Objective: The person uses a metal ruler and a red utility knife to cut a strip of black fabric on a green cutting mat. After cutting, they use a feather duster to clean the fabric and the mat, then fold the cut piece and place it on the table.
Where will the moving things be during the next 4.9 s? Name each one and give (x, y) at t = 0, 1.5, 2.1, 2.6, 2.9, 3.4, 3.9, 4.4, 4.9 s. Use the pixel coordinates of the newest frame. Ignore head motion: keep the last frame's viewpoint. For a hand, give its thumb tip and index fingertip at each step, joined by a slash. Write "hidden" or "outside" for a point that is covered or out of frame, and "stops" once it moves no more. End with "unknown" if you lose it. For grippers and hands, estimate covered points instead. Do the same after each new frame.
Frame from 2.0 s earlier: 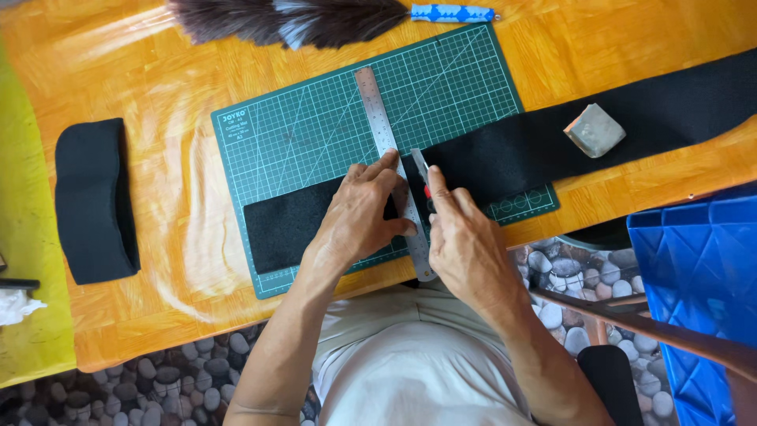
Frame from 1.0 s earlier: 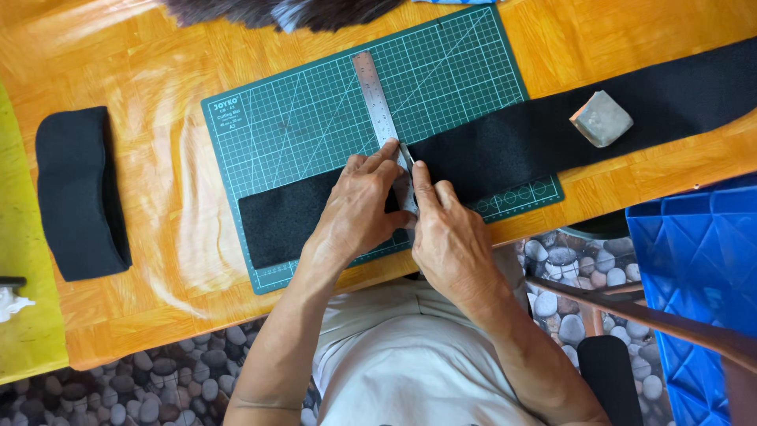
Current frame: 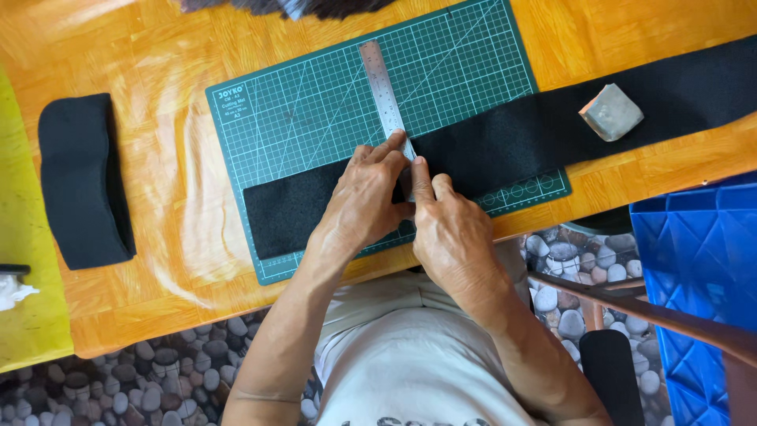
metal ruler: (396, 135) (406, 160) (404, 161) (401, 159) (403, 156) (412, 156) (410, 172) (455, 137) (425, 158)
red utility knife: (415, 166) (495, 114) (518, 135) stops
short rectangular black fabric piece: (303, 209) (303, 209) (303, 209) (303, 209) (318, 214) (334, 211) (341, 205) (337, 198) (263, 169)
long black fabric strip: (563, 125) (671, 96) (574, 118) stops
left hand: (406, 213)/(402, 172) (421, 220)/(408, 181) (417, 220)/(409, 164) (377, 224)/(348, 163) (332, 247)/(292, 167) (333, 245)/(292, 174) (331, 244)/(290, 176) (330, 242)/(283, 181) (306, 217)/(224, 182)
right hand: (430, 219)/(420, 161) (505, 140)/(500, 99) (438, 242)/(454, 195) (415, 260)/(430, 223) (427, 258)/(432, 222) (478, 212)/(472, 198) (437, 266)/(451, 219) (497, 217)/(497, 192) (464, 64)/(464, 35)

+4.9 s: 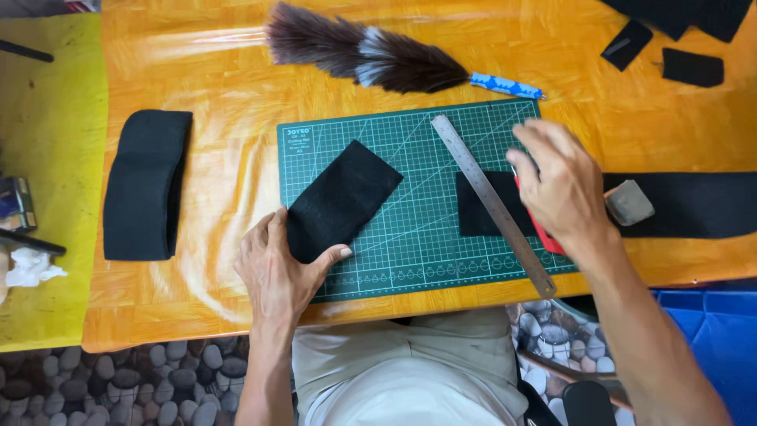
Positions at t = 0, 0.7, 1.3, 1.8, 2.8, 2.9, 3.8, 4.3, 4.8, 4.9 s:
feather duster with blue handle: (396, 62) (330, 174) (393, 118) (331, 214) (401, 87) (404, 98) (358, 137) (322, 186) (354, 178) (399, 110)
short rectangular black fabric piece: (341, 201) (292, 240) (304, 205) (308, 178) (299, 221) (299, 221) (296, 192) (312, 146) (296, 175) (299, 169)
left hand: (349, 250)/(284, 206) (275, 231)/(257, 221) (276, 231)/(257, 225) (271, 237)/(262, 233) (257, 213)/(240, 202) (259, 200)/(283, 185) (318, 218)/(284, 204) (304, 217)/(285, 202) stops
right hand: (509, 150)/(511, 129) (448, 198)/(415, 175) (477, 175)/(447, 144) (454, 219)/(410, 203) (490, 187)/(484, 142) (489, 196)/(482, 151) (459, 222)/(432, 194) (452, 230)/(409, 204) (467, 214)/(425, 185) (484, 194)/(447, 150)

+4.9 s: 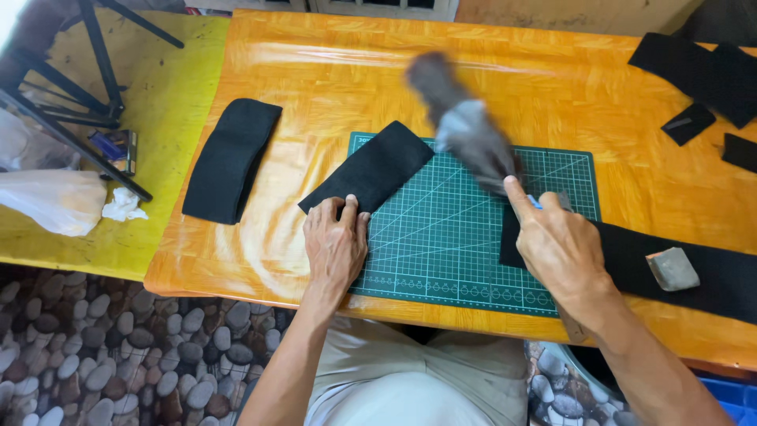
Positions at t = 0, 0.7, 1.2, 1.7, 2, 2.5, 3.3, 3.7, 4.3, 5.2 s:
feather duster with blue handle: (471, 136) (486, 132) (452, 130) (500, 122) (453, 153) (406, 164) (443, 149) (510, 151) (468, 172) (435, 195)
short rectangular black fabric piece: (369, 170) (373, 169) (379, 172) (383, 175) (379, 176) (363, 183) (374, 174) (379, 173) (376, 176) (384, 177)
left hand: (364, 213)/(353, 199) (368, 213)/(355, 198) (381, 214)/(361, 197) stops
right hand: (536, 224)/(509, 178) (538, 225)/(516, 178) (532, 224)/(505, 176) (578, 242)/(552, 190) (524, 230)/(498, 188) (497, 250)/(461, 210) (513, 227)/(490, 187) (552, 265)/(530, 207) (538, 259)/(514, 213) (530, 268)/(498, 223)

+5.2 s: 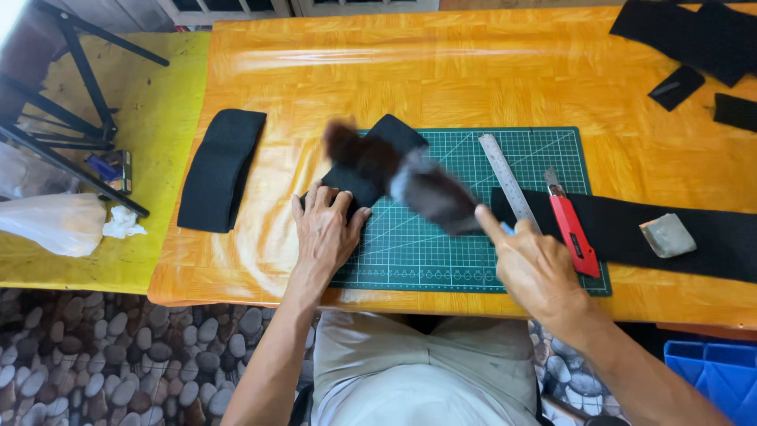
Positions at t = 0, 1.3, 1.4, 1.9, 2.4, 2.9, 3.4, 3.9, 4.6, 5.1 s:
feather duster with blue handle: (416, 183) (439, 129) (432, 135) (372, 169) (423, 152) (392, 156) (463, 111) (409, 185) (453, 112) (453, 110)
short rectangular black fabric piece: (367, 172) (358, 162) (353, 168) (338, 175) (348, 172) (343, 179) (368, 154) (353, 192) (349, 193) (373, 166)
left hand: (368, 210)/(350, 198) (362, 194)/(337, 173) (357, 204)/(337, 184) (357, 205)/(336, 195) (356, 203)/(335, 196) (361, 207)/(337, 192) (324, 189)/(328, 178) (335, 193)/(335, 198) (321, 169)/(309, 184) (365, 201)/(351, 180)
right hand: (515, 247)/(481, 206) (510, 224)/(497, 188) (506, 230)/(488, 196) (489, 245)/(453, 210) (511, 227)/(480, 183) (493, 243)/(456, 201) (519, 215)/(513, 170) (505, 230)/(474, 205) (523, 212)/(521, 167) (518, 224)/(513, 182)

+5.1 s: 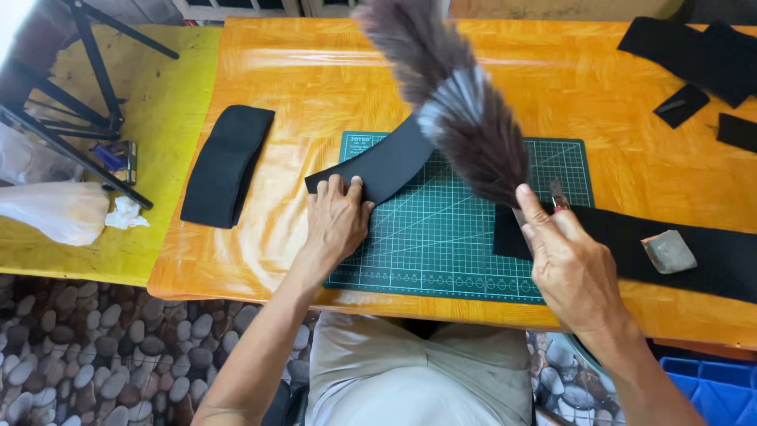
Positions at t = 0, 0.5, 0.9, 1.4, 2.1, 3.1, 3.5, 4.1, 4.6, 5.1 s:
feather duster with blue handle: (464, 116) (390, 175) (419, 182) (350, 401) (621, 126) (435, 111) stops
short rectangular black fabric piece: (381, 168) (363, 175) (364, 178) (263, 88) (365, 195) (353, 204) (309, 233) (262, 211) (208, 163) (221, 168)
left hand: (371, 203)/(358, 181) (380, 209)/(354, 183) (349, 207)/(345, 193) (222, 170)/(206, 138) (342, 204)/(343, 205) (344, 222)/(340, 205) (293, 248)/(295, 212) (228, 237)/(227, 206) (162, 214)/(158, 209) (201, 210)/(180, 203)
right hand: (525, 232)/(521, 190) (498, 241)/(469, 208) (516, 236)/(488, 201) (458, 372)/(404, 363) (653, 219)/(652, 175) (392, 139)/(397, 118) (321, 151)/(314, 170) (281, 145)/(274, 138) (224, 98)/(222, 93) (234, 104)/(226, 101)

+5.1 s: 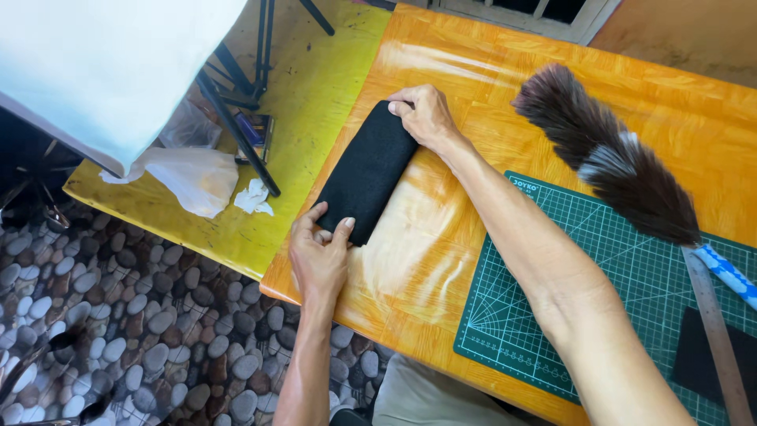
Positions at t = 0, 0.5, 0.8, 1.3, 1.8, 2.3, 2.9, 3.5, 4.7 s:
metal ruler: (716, 334) (716, 334) (716, 334) (716, 334) (716, 334) (716, 334) (716, 334) (716, 334) (728, 350)
feather duster with blue handle: (629, 178) (629, 178) (629, 178) (629, 178) (628, 192) (696, 106) (746, 138) stops
short rectangular black fabric piece: (365, 173) (366, 173) (367, 167) (380, 161) (383, 173) stops
long black fabric strip: (704, 361) (704, 361) (704, 361) (704, 361) (704, 361) (704, 361) (704, 361) outside outside
left hand: (347, 222)/(323, 205) (348, 220)/(328, 202) (357, 213)/(339, 195) (398, 196)/(378, 170) (417, 205)/(375, 153) (572, 357)/(572, 297) (638, 374)/(626, 317) (731, 388)/(726, 343) (716, 346)/(726, 325)
right hand: (393, 104)/(386, 98) (392, 110)/(389, 106) (388, 112)/(387, 109) (397, 114)/(398, 98) (702, 269)/(703, 248) outside/(754, 169) outside outside (736, 418)/outside

